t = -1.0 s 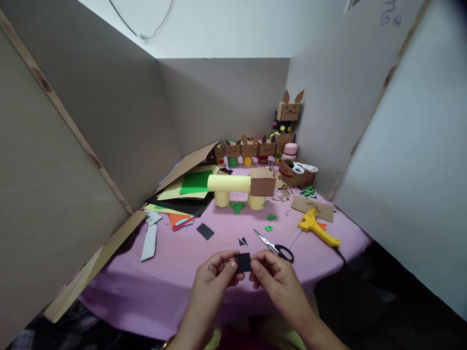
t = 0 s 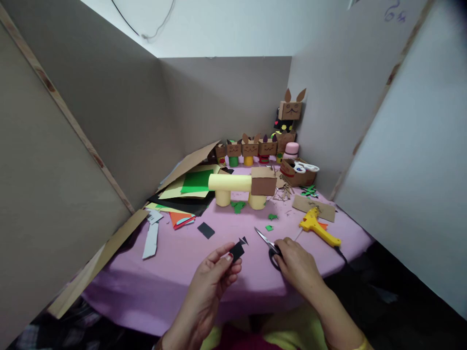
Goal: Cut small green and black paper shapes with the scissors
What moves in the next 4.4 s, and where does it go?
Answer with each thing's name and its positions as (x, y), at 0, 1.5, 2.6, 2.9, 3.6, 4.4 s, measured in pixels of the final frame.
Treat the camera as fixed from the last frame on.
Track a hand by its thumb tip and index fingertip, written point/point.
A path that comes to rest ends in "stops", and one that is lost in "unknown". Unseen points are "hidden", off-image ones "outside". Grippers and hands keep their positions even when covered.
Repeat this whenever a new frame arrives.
black-handled scissors: (271, 247) (252, 294) (254, 287) (255, 285) (256, 284) (257, 282)
black paper piece: (237, 251) (225, 245) (233, 253) (235, 254) stops
left hand: (234, 257)/(233, 246) (221, 251)/(220, 240) (232, 254)/(227, 242) (235, 255)/(228, 241) (235, 255)/(228, 244) (237, 256)/(230, 245)
right hand: (279, 256)/(274, 252) (271, 308)/(246, 298) (268, 297)/(245, 288) (268, 296)/(247, 287) (268, 298)/(249, 289) (266, 288)/(253, 289)

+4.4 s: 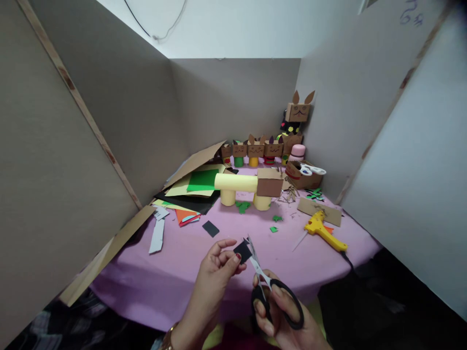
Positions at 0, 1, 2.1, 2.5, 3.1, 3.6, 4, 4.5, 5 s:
black-handled scissors: (264, 280) (264, 278) (276, 238) stops
black paper piece: (243, 252) (243, 252) (240, 246) (255, 242) (257, 244) (264, 273) (264, 268) stops
left hand: (243, 254)/(235, 243) (243, 255)/(236, 247) (242, 250)/(237, 242) (231, 234)/(233, 226) (255, 247)/(257, 242) (252, 274)/(265, 274) (257, 274)/(263, 276) (258, 269)/(258, 274) (260, 269)/(257, 264)
right hand: (273, 286)/(259, 287) (272, 285)/(261, 286) (253, 251)/(251, 251) (258, 243)/(257, 256) (262, 250)/(260, 260) (264, 260)/(265, 269) (267, 259)/(266, 272) (268, 266)/(260, 268) (269, 263)/(266, 277)

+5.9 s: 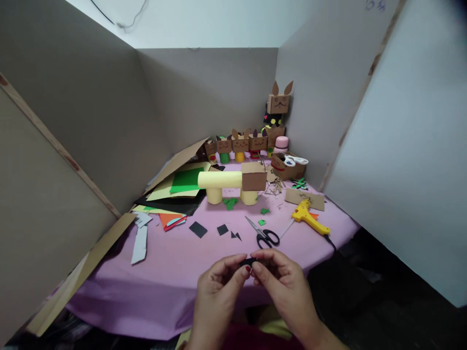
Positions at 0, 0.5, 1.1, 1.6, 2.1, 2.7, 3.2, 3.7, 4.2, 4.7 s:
left hand: (250, 270)/(246, 258) (251, 269)/(246, 257) (250, 268)/(247, 260) (247, 264)/(246, 262) (247, 263)/(245, 266) (246, 264)/(246, 269) (249, 273)/(247, 262) (249, 266)/(249, 273) (243, 261)/(245, 260) (245, 263)/(246, 267)
right hand: (253, 264)/(250, 258) (252, 265)/(252, 262) (252, 265)/(252, 263) (251, 266)/(252, 264) (250, 266)/(250, 262) (249, 265)/(252, 270) (252, 263)/(255, 270) stops

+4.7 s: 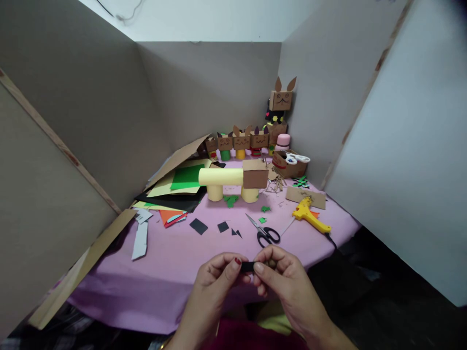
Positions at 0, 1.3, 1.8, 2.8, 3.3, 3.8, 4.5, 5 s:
black paper piece: (247, 267) (247, 266) (249, 263) (250, 259) (250, 261) (248, 264) (236, 261) (241, 279)
left hand: (245, 261)/(247, 264) (244, 269)/(249, 273) (246, 269)/(249, 272) (243, 273)/(250, 262) (244, 274)/(254, 262) (242, 269)/(249, 262) (235, 264)/(235, 253) (244, 284)/(242, 302)
right hand: (252, 263)/(256, 269) (249, 269)/(246, 260) (246, 264)/(251, 270) (247, 264)/(247, 271) (249, 263)/(250, 275) (250, 261)/(256, 277) (252, 258)/(256, 272) (246, 281)/(248, 300)

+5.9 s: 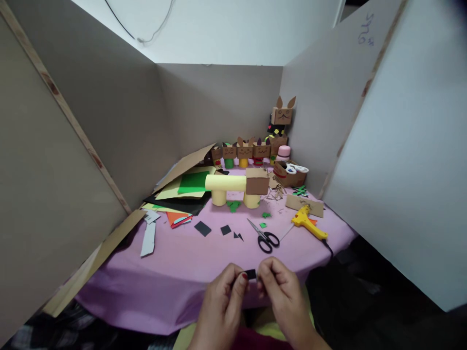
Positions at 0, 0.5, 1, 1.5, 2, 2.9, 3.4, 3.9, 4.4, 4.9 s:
left hand: (245, 275)/(247, 293) (245, 273)/(246, 292) (248, 275)/(244, 295) (244, 270)/(242, 288) (244, 273)/(246, 288) (244, 289)/(252, 289) (247, 283)/(251, 289) stops
right hand: (262, 263)/(263, 283) (254, 272)/(256, 289) (252, 272)/(258, 293) (250, 271)/(252, 284) (254, 266)/(257, 280) (253, 278)/(252, 294) (252, 274)/(251, 289) (251, 276)/(248, 291) (253, 278)/(247, 293) (253, 276)/(252, 294)

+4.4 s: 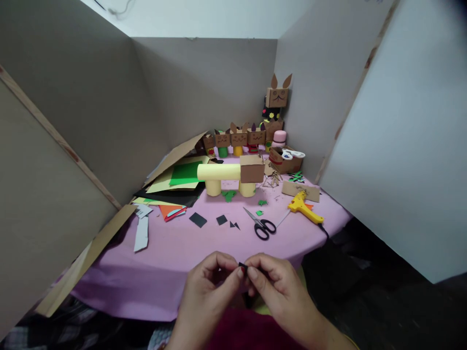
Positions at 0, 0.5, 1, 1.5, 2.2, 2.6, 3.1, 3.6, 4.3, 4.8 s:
black paper piece: (243, 267) (244, 268) (244, 262) (241, 263) (243, 272) (242, 265) (241, 267) (248, 273) (246, 280) (247, 285)
left hand: (244, 272)/(237, 277) (243, 273)/(243, 280) (239, 261)/(244, 271) (239, 261)/(239, 275) (242, 264)/(243, 283) (239, 260)/(240, 280) (239, 260)/(241, 281) (243, 277)/(245, 277) (234, 288)/(248, 289) (244, 285)/(243, 295)
right hand: (247, 270)/(242, 285) (247, 267)/(247, 285) (247, 259)/(248, 275) (242, 263)/(246, 275) (241, 262)/(247, 277) (243, 259)/(247, 274) (243, 261)/(246, 277) (245, 260)/(250, 277) (245, 269)/(250, 286) (248, 277)/(252, 299)

